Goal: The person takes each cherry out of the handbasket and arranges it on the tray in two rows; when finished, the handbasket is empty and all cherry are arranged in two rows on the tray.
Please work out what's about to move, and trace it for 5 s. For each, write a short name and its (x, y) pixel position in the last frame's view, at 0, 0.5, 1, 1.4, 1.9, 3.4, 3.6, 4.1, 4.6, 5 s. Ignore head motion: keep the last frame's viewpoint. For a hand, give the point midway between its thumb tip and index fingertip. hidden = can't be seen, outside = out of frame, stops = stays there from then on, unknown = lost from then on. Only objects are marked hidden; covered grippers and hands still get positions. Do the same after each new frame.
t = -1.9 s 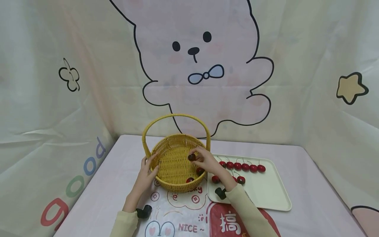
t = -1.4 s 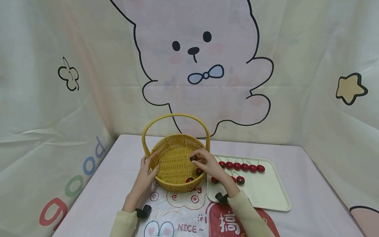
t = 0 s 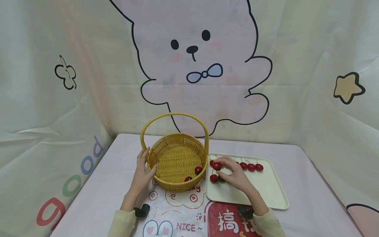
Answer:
red cherry: (217, 166) (229, 168) (243, 168) (250, 172) (250, 176) (247, 178) stops
right hand: (219, 168) (231, 171) (245, 170) (251, 174) (252, 178) (252, 178) (251, 176) (239, 177) (226, 179) (213, 175)

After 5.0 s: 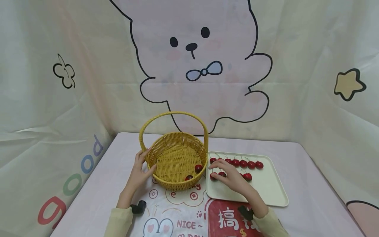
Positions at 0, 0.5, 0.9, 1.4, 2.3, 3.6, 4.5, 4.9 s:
red cherry: (189, 178) (189, 178) (189, 178) (189, 178) (183, 179) (181, 162) (185, 158) (190, 158)
right hand: (213, 173) (199, 168) (193, 168) (190, 175) (186, 180) (182, 164) (187, 160) (192, 160)

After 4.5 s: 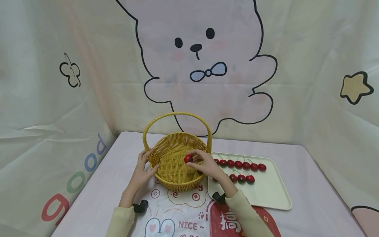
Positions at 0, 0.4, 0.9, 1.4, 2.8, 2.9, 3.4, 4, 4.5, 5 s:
red cherry: (188, 159) (193, 159) (202, 157) (212, 158) (240, 166) (243, 167) (252, 170) (260, 175) (259, 178) (258, 179)
right hand: (190, 161) (195, 160) (203, 159) (215, 160) (243, 168) (245, 169) (256, 172) (263, 177) (262, 181) (262, 182)

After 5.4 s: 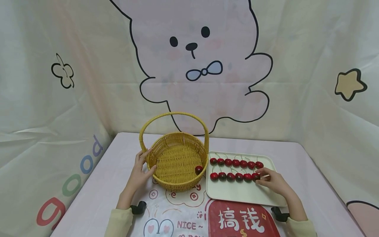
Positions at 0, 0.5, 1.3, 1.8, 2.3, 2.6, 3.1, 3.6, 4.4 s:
right hand: (259, 179) (260, 177) (256, 172) (242, 172) (224, 168) (213, 167) (198, 166) (193, 168) (193, 173)

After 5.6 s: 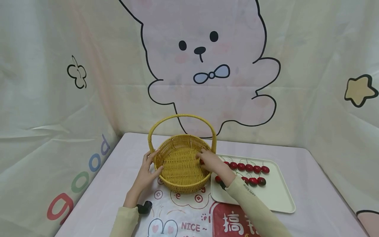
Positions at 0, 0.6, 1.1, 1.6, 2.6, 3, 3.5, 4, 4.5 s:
red cherry: (202, 162) (199, 165) (197, 163) (195, 162) (198, 164) (201, 166) (208, 169) (218, 170) (230, 172)
right hand: (201, 164) (199, 167) (197, 165) (194, 165) (198, 166) (202, 167) (208, 172) (220, 173) (232, 174)

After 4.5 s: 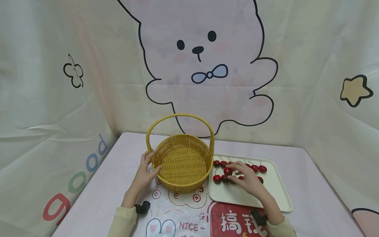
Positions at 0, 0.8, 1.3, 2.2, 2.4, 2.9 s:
red cherry: (228, 171) (244, 174) (253, 176) (269, 179) (270, 180) (267, 182)
right hand: (230, 174) (247, 176) (257, 178) (272, 180) (273, 182) (271, 183)

